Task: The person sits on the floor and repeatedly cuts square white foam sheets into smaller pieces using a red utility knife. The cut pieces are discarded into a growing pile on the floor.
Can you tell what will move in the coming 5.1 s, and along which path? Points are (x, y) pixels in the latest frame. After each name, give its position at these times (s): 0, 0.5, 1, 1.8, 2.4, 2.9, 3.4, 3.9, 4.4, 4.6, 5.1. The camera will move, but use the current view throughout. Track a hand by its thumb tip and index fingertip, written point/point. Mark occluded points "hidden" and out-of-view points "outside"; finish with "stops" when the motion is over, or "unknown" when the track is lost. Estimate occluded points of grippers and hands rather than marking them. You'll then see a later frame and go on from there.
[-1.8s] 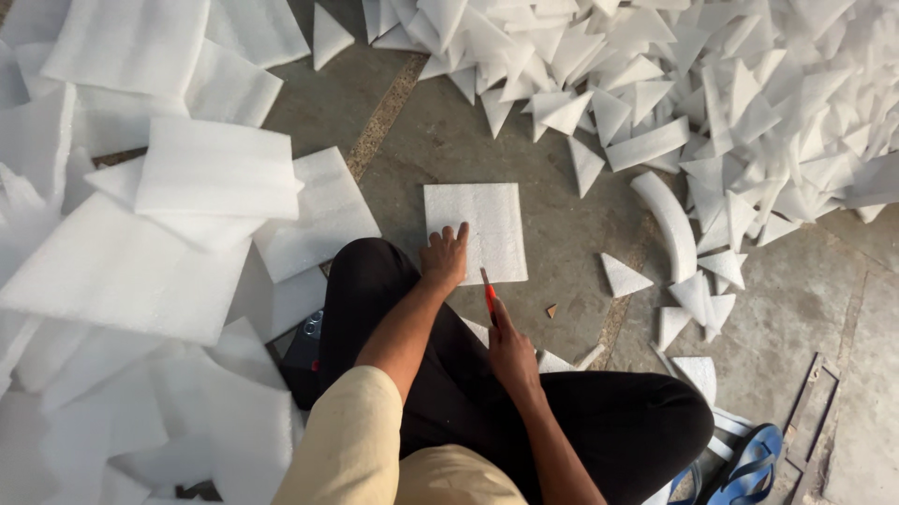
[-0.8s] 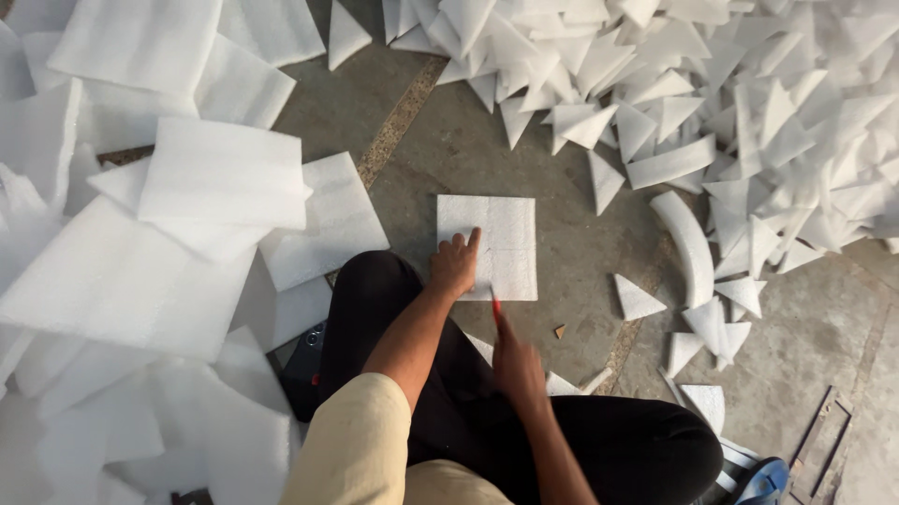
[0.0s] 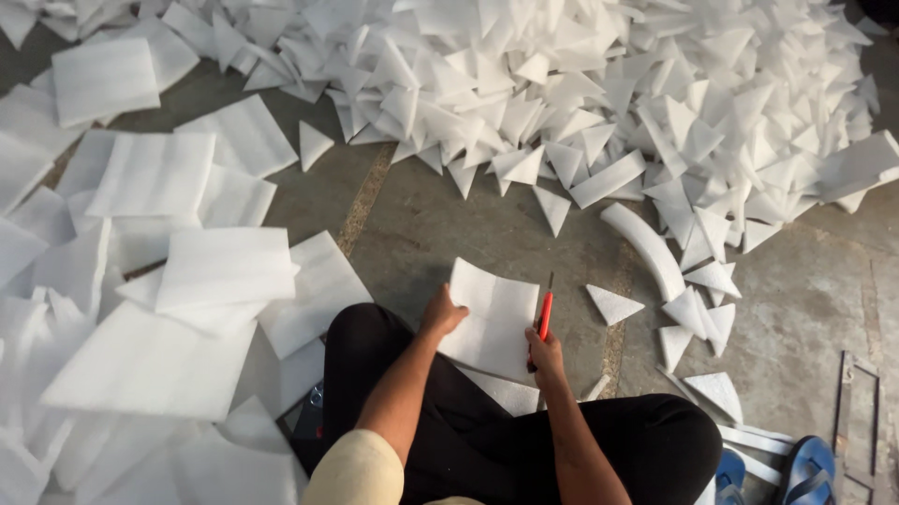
red utility knife: (545, 314) (518, 308) (500, 333) (533, 319) (529, 307) (521, 310) (509, 317) (533, 301) (560, 300) (564, 290) (586, 300)
square white foam sheet: (492, 318) (482, 310) (463, 319) (461, 335) (504, 382) hidden hidden hidden hidden hidden hidden
square white foam sheet: (228, 267) (228, 267) (228, 267) (228, 267) (228, 267) (228, 267) (228, 261) (408, 214) (500, 296) (510, 316) (471, 282)
left hand: (467, 307)/(448, 282) (487, 306)/(479, 297) (453, 300)/(444, 289) (455, 332)/(443, 314) (498, 403)/(512, 341) (369, 130)/(321, 79) (300, 293)/(268, 251) (389, 214)/(376, 190) (451, 269)/(440, 256) (478, 272)/(484, 273) (433, 266)/(397, 255)
right hand: (526, 328)/(525, 327) (502, 325)/(502, 315) (479, 352)/(488, 347) (503, 342)/(517, 340) (536, 319)/(522, 313) (522, 321)/(510, 322) (501, 319)/(497, 328) (517, 311)/(512, 306) (544, 312)/(542, 310) (534, 303)/(525, 311) (565, 301)/(565, 298)

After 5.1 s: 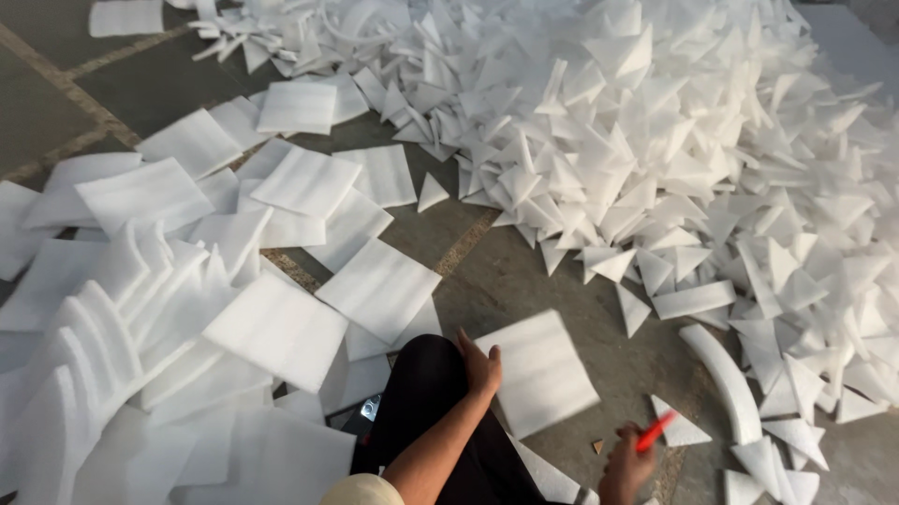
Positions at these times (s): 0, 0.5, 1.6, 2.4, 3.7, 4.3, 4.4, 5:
red utility knife: (653, 432) (557, 420) (535, 418) (544, 375) (546, 415) (539, 362) (540, 380) (543, 444)
left hand: (503, 346)/(473, 326) (499, 402)/(511, 355) (508, 388)/(514, 355) (516, 416)/(521, 362) (523, 416)/(519, 366) (520, 421)/(519, 363) (520, 420)/(520, 362) (518, 413)/(526, 373)
right hand: (630, 425)/(630, 422) (554, 445)/(570, 422) (541, 447)/(542, 418) (544, 404)/(552, 376) (548, 444)/(556, 413) (540, 389)/(545, 364) (542, 410)/(547, 385) (546, 482)/(554, 445)

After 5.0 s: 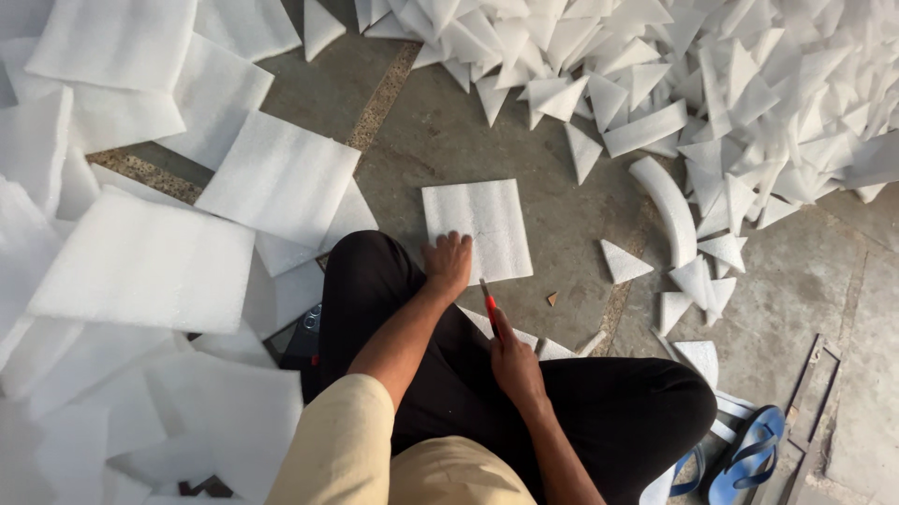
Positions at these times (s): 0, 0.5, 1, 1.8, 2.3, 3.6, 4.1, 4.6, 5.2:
red utility knife: (490, 306) (479, 219) (487, 276) (549, 274) (516, 274) (504, 296) (551, 279) (571, 261) (539, 269)
square white foam sheet: (478, 231) (475, 239) (478, 240) (493, 267) (497, 257) (483, 313) (468, 280) (524, 233) hidden
left hand: (461, 273)/(466, 231) (455, 259)/(461, 223) (458, 265)/(464, 225) (464, 256)/(448, 228) (506, 265)/(492, 243) (475, 330)/(475, 299) (460, 277)/(459, 262) (508, 247)/(529, 207) (352, 191)/(308, 141)
right hand: (496, 341)/(500, 305) (481, 248)/(486, 217) (494, 301)/(493, 273) (529, 288)/(531, 284) (508, 287)/(502, 273) (485, 329)/(495, 302) (522, 293)/(531, 298) (564, 279)/(543, 273) (532, 281)/(518, 281)

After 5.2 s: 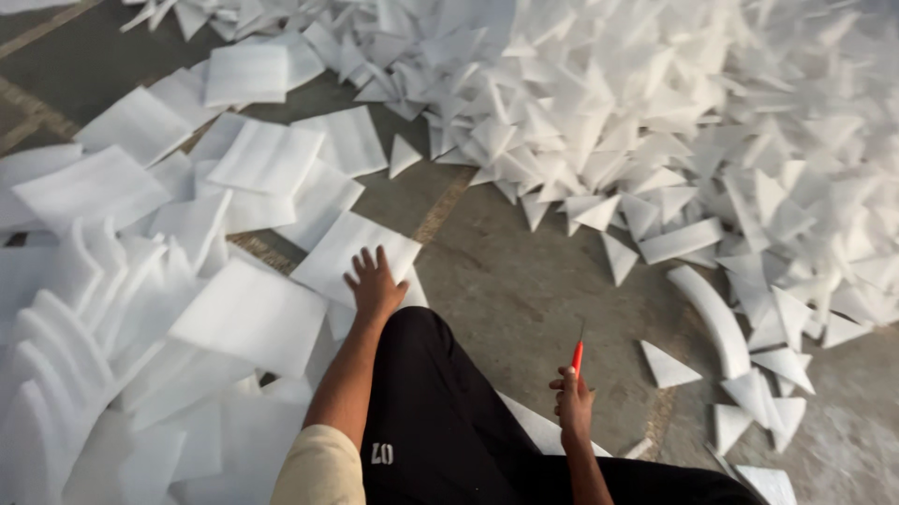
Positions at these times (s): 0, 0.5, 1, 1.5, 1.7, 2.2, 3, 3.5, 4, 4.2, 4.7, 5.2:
red utility knife: (577, 356) (563, 363) (571, 369) (527, 326) (516, 291) (509, 276) (534, 372) (525, 280) (529, 322) (538, 403) (533, 331) (526, 301)
square white foam sheet: (355, 260) (355, 252) (503, 310) (511, 315) (509, 314) (509, 312) (522, 313) stops
left hand: (409, 281)/(379, 242) (384, 277)/(375, 254) (531, 362)/(518, 334) (491, 335)/(499, 298) (494, 330)/(498, 297) (496, 327)/(498, 297) (506, 342)/(506, 317) (512, 357)/(506, 301) stops
right hand: (570, 367)/(558, 369) (548, 378)/(555, 370) (558, 384)/(565, 377) (527, 356)/(535, 321) (518, 323)/(521, 289) (512, 300)/(513, 274) (540, 404)/(544, 371) (527, 305)/(531, 279) (535, 346)/(534, 321) (546, 433)/(545, 399) (536, 359)/(541, 330) (528, 326)/(531, 301)

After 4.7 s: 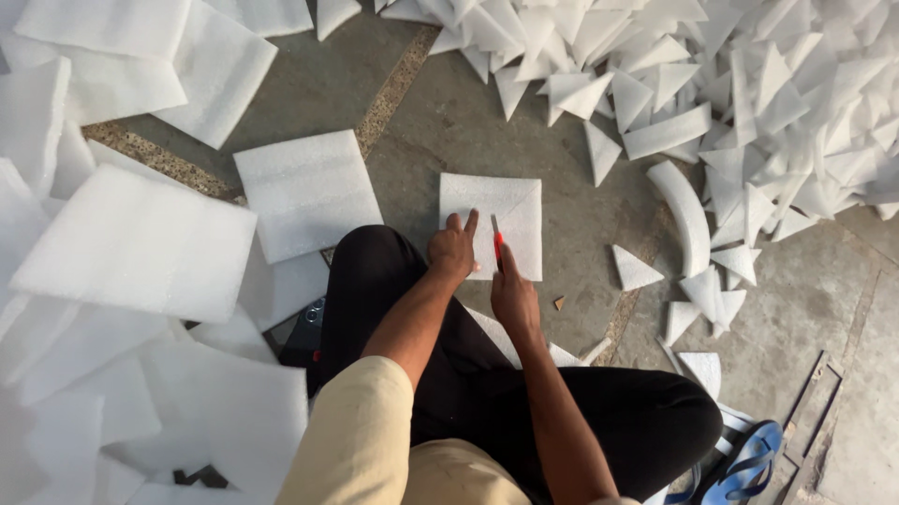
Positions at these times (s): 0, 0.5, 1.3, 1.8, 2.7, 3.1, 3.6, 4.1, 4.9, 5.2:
red utility knife: (499, 244) (493, 206) (492, 297) (492, 198) (536, 278) (551, 277) (523, 272) (533, 268) (506, 306) (509, 292)
square white foam sheet: (492, 226) (489, 226) (481, 219) (484, 219) (497, 240) (493, 261) (508, 260) (497, 266) (470, 292) (482, 308)
left hand: (479, 270)/(470, 210) (477, 268)/(468, 207) (462, 249)/(470, 215) (463, 246)/(470, 201) (463, 254)/(484, 227) (457, 244)/(449, 218) (510, 266)/(500, 238) (482, 260)/(477, 253) (472, 259)/(464, 243) (472, 322)/(472, 291)
right hand: (499, 275)/(508, 243) (493, 236)/(498, 206) (494, 331)/(503, 295) (492, 225)/(500, 195) (528, 301)/(534, 294) (530, 288)/(529, 286) (513, 282)/(505, 280) (513, 275)/(522, 265) (481, 318)/(493, 306) (484, 323)/(503, 290)

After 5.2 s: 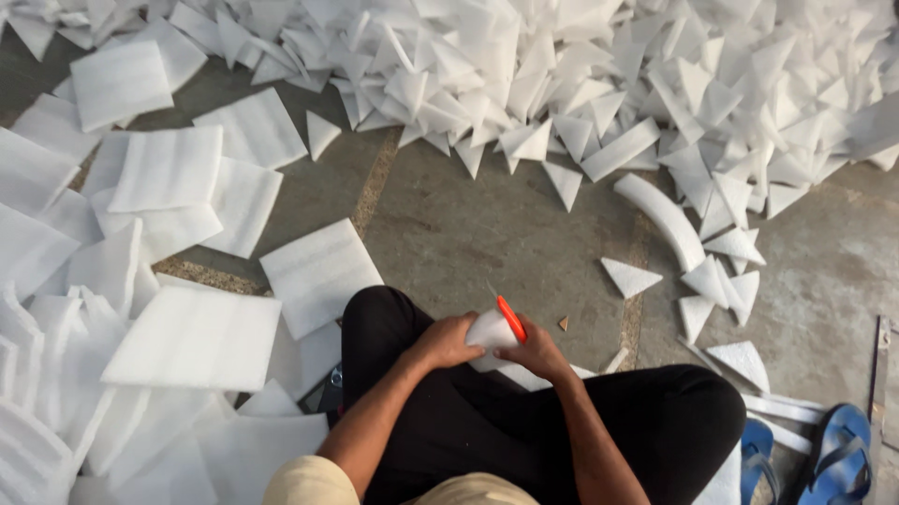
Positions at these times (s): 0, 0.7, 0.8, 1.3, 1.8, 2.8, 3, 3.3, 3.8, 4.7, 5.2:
red utility knife: (510, 317) (541, 293) (534, 293) (562, 283) (526, 293) (531, 291) (515, 294) (487, 267) (460, 223) (512, 329) (479, 232)
square white foam sheet: (490, 337) (502, 318) (514, 338) hidden hidden hidden hidden hidden hidden hidden hidden
square white foam sheet: (320, 275) (320, 275) (320, 275) (320, 275) (309, 268) (489, 274) (474, 258) (467, 259) (465, 260) (481, 257) (478, 261)
square white foam sheet: (194, 338) (194, 338) (194, 338) (194, 338) (240, 320) (346, 251) stops
left hand: (483, 350)/(479, 325) (488, 327)/(489, 303) (511, 352)/(505, 304) (410, 67)/(358, 18) (336, 305)/(312, 268) (467, 297)/(467, 258) (457, 266)/(453, 241) (461, 290)/(457, 248) (460, 276)/(457, 246) (475, 284)/(471, 268) (479, 299)/(466, 252)
right hand: (494, 349)/(505, 317) (534, 301)/(539, 305) (537, 302)/(536, 302) (557, 291)/(542, 298) (517, 303)/(516, 313) (525, 314)/(537, 295) (512, 318)/(526, 291) (492, 296)/(493, 262) (467, 247)/(463, 218) (519, 359)/(516, 325) (485, 258)/(484, 230)

